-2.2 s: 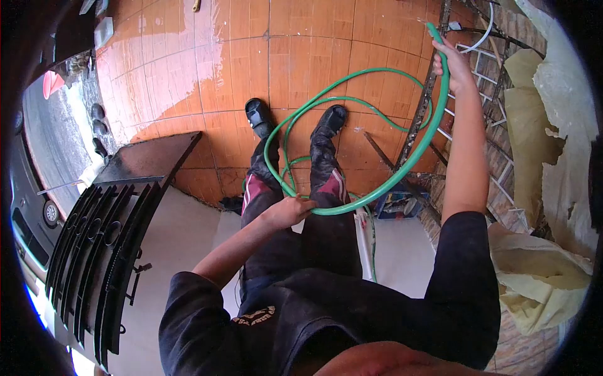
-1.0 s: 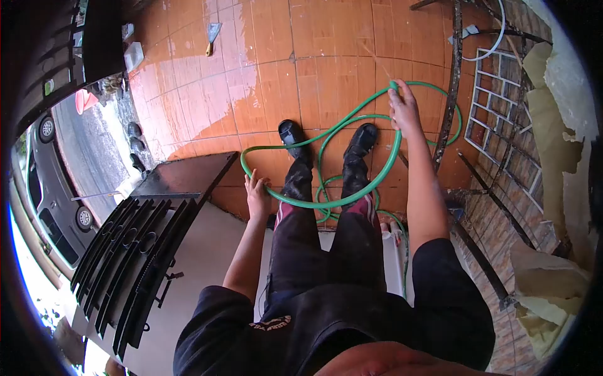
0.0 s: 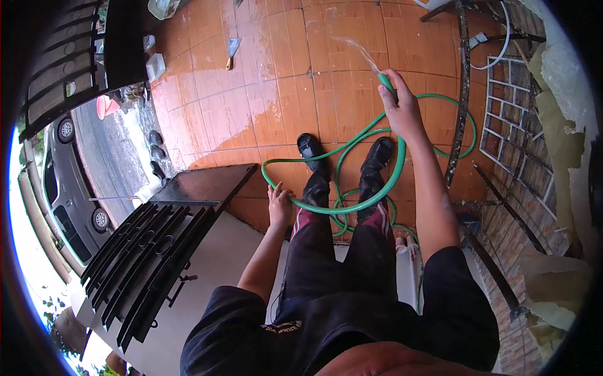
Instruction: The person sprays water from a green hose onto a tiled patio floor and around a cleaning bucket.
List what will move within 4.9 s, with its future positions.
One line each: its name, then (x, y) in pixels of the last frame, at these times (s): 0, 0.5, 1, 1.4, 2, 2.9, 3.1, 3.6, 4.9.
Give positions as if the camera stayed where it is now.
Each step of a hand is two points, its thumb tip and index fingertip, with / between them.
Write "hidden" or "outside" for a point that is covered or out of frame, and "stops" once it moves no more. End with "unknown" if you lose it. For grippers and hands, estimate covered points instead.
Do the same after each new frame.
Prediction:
green garden hose: (353, 208) (346, 204) (343, 200) (342, 198) (342, 197) (354, 216) (354, 220) (346, 215) (347, 224)
right hand: (382, 86)/(385, 74) (357, 84)/(359, 68) (344, 86)/(346, 64) (342, 82)/(344, 61) (348, 79)/(351, 57) (356, 116)/(359, 100) (350, 133)/(350, 119) (319, 133)/(316, 117) (352, 132)/(355, 125)

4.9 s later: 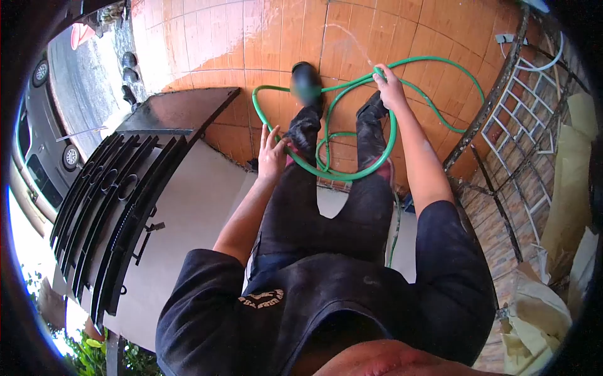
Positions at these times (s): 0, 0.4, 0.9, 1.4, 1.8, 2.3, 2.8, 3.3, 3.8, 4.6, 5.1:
green garden hose: (347, 177) (356, 144) (374, 106) (364, 61) (359, 62) (357, 53) (362, 54) (364, 56) (354, 54) (346, 56) (348, 58)
left hand: (284, 148)/(288, 140) (294, 130)/(290, 121) (326, 95)/(323, 89) (313, 64)/(311, 61) (315, 74)/(309, 68) (315, 73)/(312, 66) (321, 74)/(320, 66) (322, 78)/(322, 70) (320, 83)/(320, 74) (318, 87)/(318, 78) (317, 88)/(317, 79)
right hand: (374, 74)/(377, 67) (368, 39)/(369, 36) (377, 8)/(377, 7) outside outside outside outside outside outside outside outside

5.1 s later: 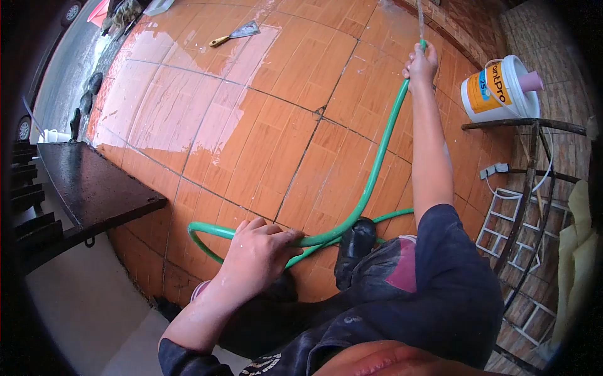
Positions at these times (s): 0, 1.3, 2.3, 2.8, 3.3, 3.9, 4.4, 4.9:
green garden hose: (362, 204) hidden hidden hidden (363, 199) (361, 210) (327, 171) (341, 159)

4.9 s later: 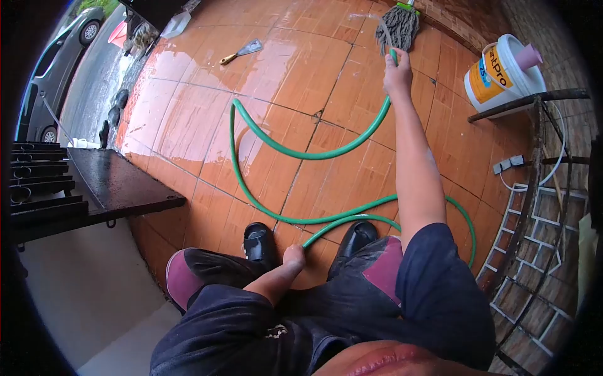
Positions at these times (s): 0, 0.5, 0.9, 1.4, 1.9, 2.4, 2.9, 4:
green garden hose: (330, 154) (339, 154) (343, 163) (344, 182) (343, 181) (345, 178) (344, 173) (340, 175)
left hand: (300, 252)/(300, 254) (272, 177)/(265, 170) (282, 147)/(278, 136) (291, 161)/(281, 162) (287, 166)/(284, 165) stops
right hand: (387, 54)/(392, 51) (394, 64)/(397, 62) (401, 66)/(404, 63) (400, 74)/(403, 70) (396, 72)/(400, 70) (399, 67)/(403, 64) (404, 56)/(410, 52) (372, 48)/(376, 42)

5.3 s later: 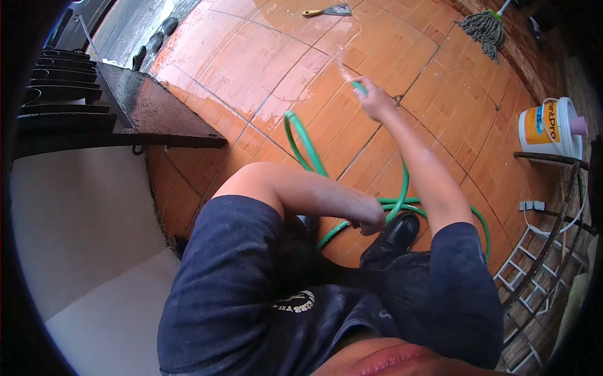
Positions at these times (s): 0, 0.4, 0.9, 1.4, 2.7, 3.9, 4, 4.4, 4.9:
green garden hose: (400, 201) (389, 200) (384, 189) (391, 193) (402, 186) (405, 170) stops
left hand: (361, 230)/(360, 227) (361, 254)/(353, 243) (332, 226)/(337, 220) (342, 237)/(349, 233) (349, 246)/(356, 237) (355, 221)/(364, 221) stops
right hand: (357, 89)/(357, 81) (395, 86)/(399, 83) (415, 90)/(420, 89) (355, 104)/(354, 99) (380, 75)/(381, 71) (420, 16)/(423, 8) stops

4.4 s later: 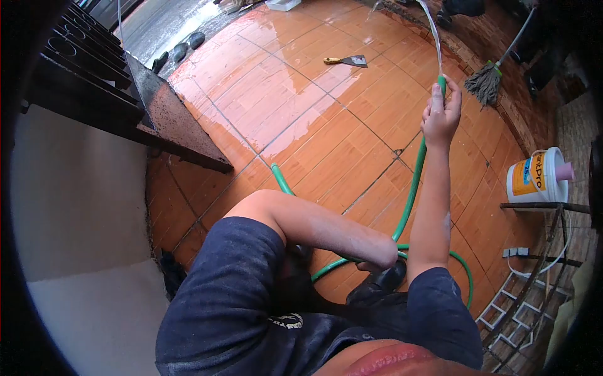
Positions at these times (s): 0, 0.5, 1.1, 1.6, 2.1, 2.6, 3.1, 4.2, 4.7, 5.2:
green garden hose: (405, 214) (405, 214) (405, 216) (405, 216) (405, 217) (354, 268) (344, 275) (335, 273) stops
right hand: (437, 85)/(440, 78) (437, 85)/(440, 79) (436, 86)/(437, 79) (436, 87)/(437, 80) (432, 87)/(432, 79) (359, 119)/(358, 111) (309, 161)/(308, 155) (298, 150)/(296, 141) (291, 153)/(288, 142) (312, 126)/(310, 114)

